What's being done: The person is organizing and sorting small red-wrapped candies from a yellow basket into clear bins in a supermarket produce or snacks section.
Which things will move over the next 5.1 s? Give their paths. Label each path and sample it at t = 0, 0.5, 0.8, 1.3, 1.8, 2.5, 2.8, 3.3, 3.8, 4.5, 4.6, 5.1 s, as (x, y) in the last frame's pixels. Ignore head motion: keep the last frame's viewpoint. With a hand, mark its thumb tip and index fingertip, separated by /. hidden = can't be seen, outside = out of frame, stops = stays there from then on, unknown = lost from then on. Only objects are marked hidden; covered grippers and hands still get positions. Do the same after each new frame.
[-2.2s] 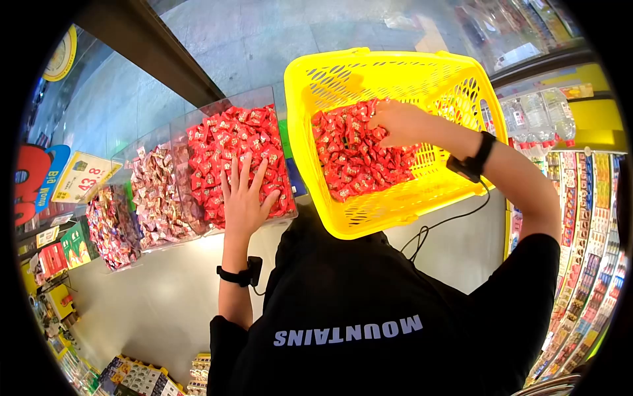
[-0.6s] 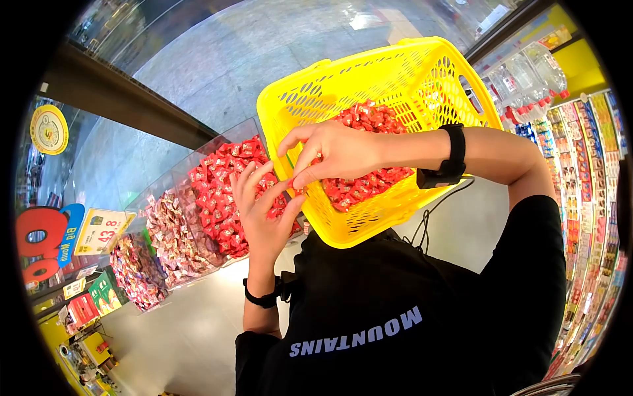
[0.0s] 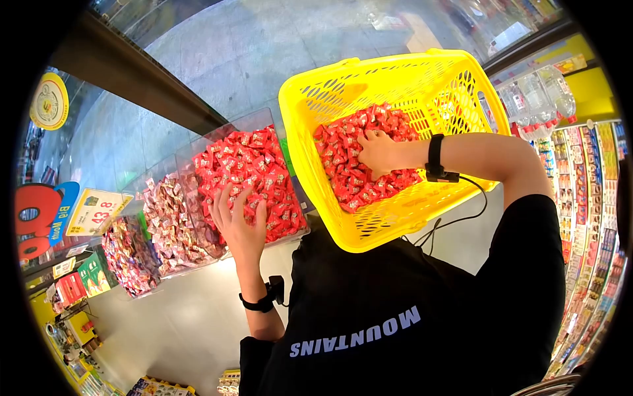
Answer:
red-wrapped candy: hidden (344, 150) (348, 214) (254, 193) hidden hidden hidden hidden hidden hidden hidden hidden
red-wrapped candy: hidden hidden hidden hidden hidden hidden (429, 111) (249, 188) hidden hidden hidden hidden
left hand: (261, 202)/(250, 192) (280, 195)/(273, 178) (339, 220)/(332, 211) (253, 198)/(246, 194) (417, 132)/(430, 110) (408, 152)/(404, 144) (427, 115)/(423, 112) (252, 191)/(244, 189) (308, 130)/(310, 114) (415, 142)/(416, 136) (413, 146)/(414, 143) (449, 120)/(446, 112)
right hand: (376, 180)/(368, 162) (353, 160)/(355, 151) (352, 222)/(351, 207) (413, 194)/(416, 183) (485, 162)/(489, 153) (488, 158)/(492, 149) (487, 159)/(490, 149) (487, 146)/(488, 139) (488, 143)/(490, 136) (489, 150)/(492, 142) stops

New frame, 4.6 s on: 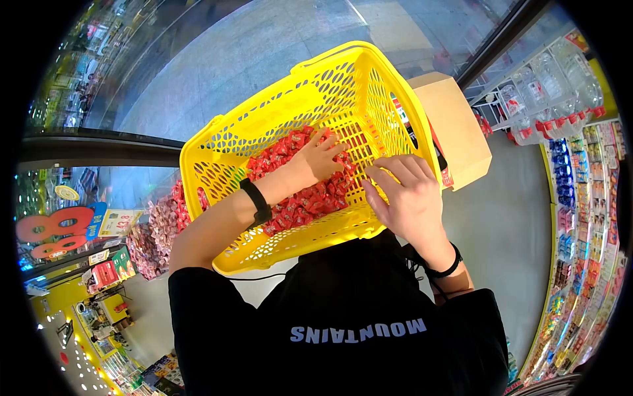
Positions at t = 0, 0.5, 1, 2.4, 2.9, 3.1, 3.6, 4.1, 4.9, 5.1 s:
red-wrapped candy: hidden (280, 159) (177, 215) hidden hidden hidden hidden hidden hidden hidden
red-wrapped candy: hidden hidden hidden hidden (321, 142) (260, 169) (191, 216) hidden hidden hidden
left hand: (330, 170)/(334, 166) (275, 164)/(269, 156) (180, 217)/(174, 217) (327, 166)/(330, 153) (318, 167)/(317, 157) (255, 179)/(254, 169) (195, 217)/(189, 218) (164, 213)/(153, 204) (328, 182)/(333, 167) (329, 181)/(327, 174)
right hand: (369, 184)/(373, 173) (370, 178)/(373, 169) (380, 170)/(380, 162) (369, 186)/(367, 172) (356, 192)/(366, 174) (361, 188)/(368, 173) (369, 181)/(374, 176) (371, 180)/(377, 176) (363, 191)/(376, 189) (361, 191)/(374, 186)

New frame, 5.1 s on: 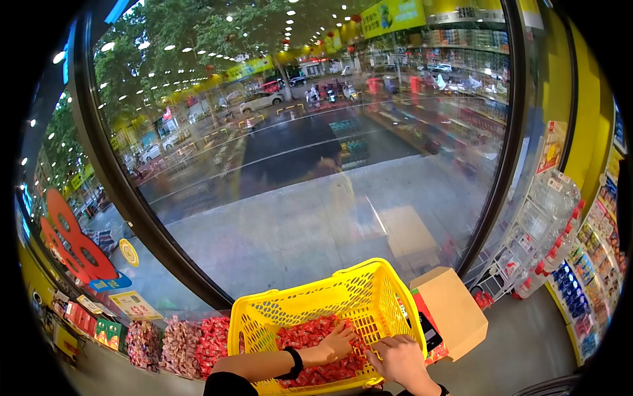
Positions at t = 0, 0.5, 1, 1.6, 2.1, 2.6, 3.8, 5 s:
left hand: (343, 356)/(342, 351) (346, 351)/(345, 345) (224, 335)/(217, 330) (231, 356)/(226, 350) (226, 349)/(219, 341) (244, 364)/(236, 352) (216, 359)/(211, 354) (236, 372)/(226, 355)
right hand: (369, 354)/(378, 352) (376, 354)/(384, 349) (360, 362)/(370, 355) (335, 350)/(338, 339) (314, 352)/(322, 344) (246, 370)/(248, 361) (243, 368)/(248, 356) (247, 369)/(250, 366)

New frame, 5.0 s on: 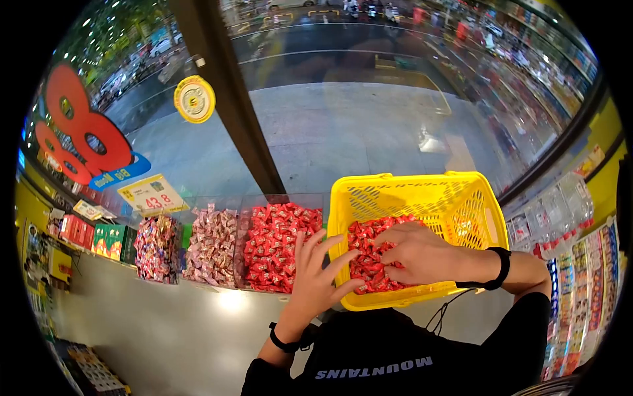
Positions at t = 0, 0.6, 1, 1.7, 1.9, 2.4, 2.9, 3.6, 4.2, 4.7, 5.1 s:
red-wrapped candy: hidden (406, 257) (392, 256) hidden hidden hidden hidden hidden hidden hidden hidden
left hand: (359, 278)/(354, 255) (395, 271)/(395, 256) (384, 261)/(379, 253) (302, 219)/(293, 203) (307, 225)/(301, 205) (469, 218)/(476, 202) (415, 250)/(418, 238) (380, 206)/(371, 200) (317, 196)/(315, 182) (463, 219)/(468, 206) (404, 244)/(405, 240)
right hand: (390, 271)/(392, 267) (415, 265)/(415, 257) (405, 261)/(407, 256) (424, 269)/(425, 262) (441, 269)/(443, 260) (475, 260)/(477, 255) (473, 261)/(477, 256) (474, 256)/(477, 251) (476, 253)/(478, 249) (475, 253)/(478, 252) (477, 256)/(480, 254)

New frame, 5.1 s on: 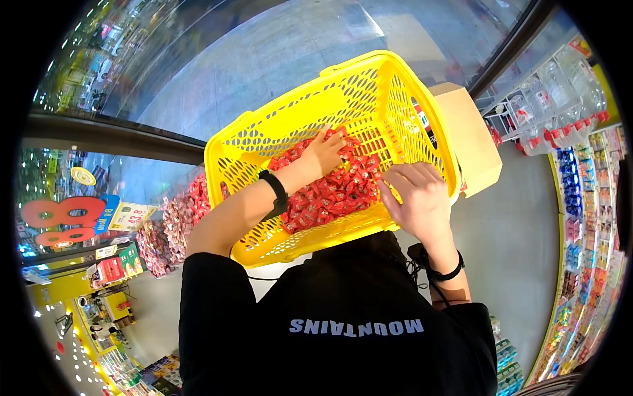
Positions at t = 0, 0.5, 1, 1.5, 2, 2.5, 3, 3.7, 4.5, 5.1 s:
red-wrapped candy: hidden (336, 172) (265, 208) hidden hidden hidden hidden hidden hidden hidden
red-wrapped candy: hidden hidden hidden hidden hidden (219, 222) (199, 187) hidden hidden hidden
red-wrapped candy: hidden hidden hidden hidden hidden hidden hidden (264, 181) (196, 195) hidden
left hand: (331, 165)/(333, 160) (333, 185)/(324, 168) (266, 229)/(258, 212) (192, 212)/(185, 207) (233, 222)/(219, 202) (208, 233)/(188, 210) (203, 188)/(196, 187) (205, 208)/(196, 198) (198, 199)/(193, 196) (210, 208)/(205, 194)
right hand: (382, 184)/(389, 180) (366, 192)/(366, 172) (278, 220)/(274, 210) (269, 209)/(277, 195) (281, 198)/(287, 191) (225, 227)/(221, 221) (273, 185)/(271, 173) (267, 187)/(267, 178) (269, 204)/(266, 191) (304, 174)/(301, 156)

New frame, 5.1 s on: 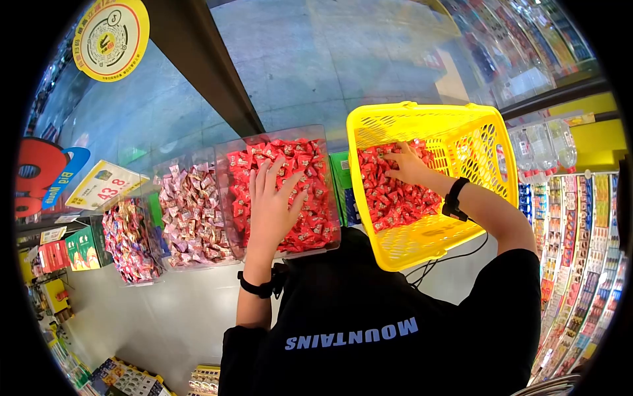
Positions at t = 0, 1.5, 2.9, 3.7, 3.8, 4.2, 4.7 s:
red-wrapped candy: hidden hidden hidden (398, 207) (391, 214) (335, 164) hidden
left hand: (301, 193)/(298, 173) (297, 194)/(291, 174) (356, 209)/(349, 183) (338, 201)/(330, 170) (368, 230)/(369, 207) (330, 176)/(325, 163) (313, 209)/(312, 188)
right hand: (386, 174)/(382, 155) (396, 187)/(390, 162) (388, 189)/(388, 181) (402, 214)/(406, 206) (394, 221)/(400, 212) (405, 197)/(402, 182) (395, 167)/(385, 159)

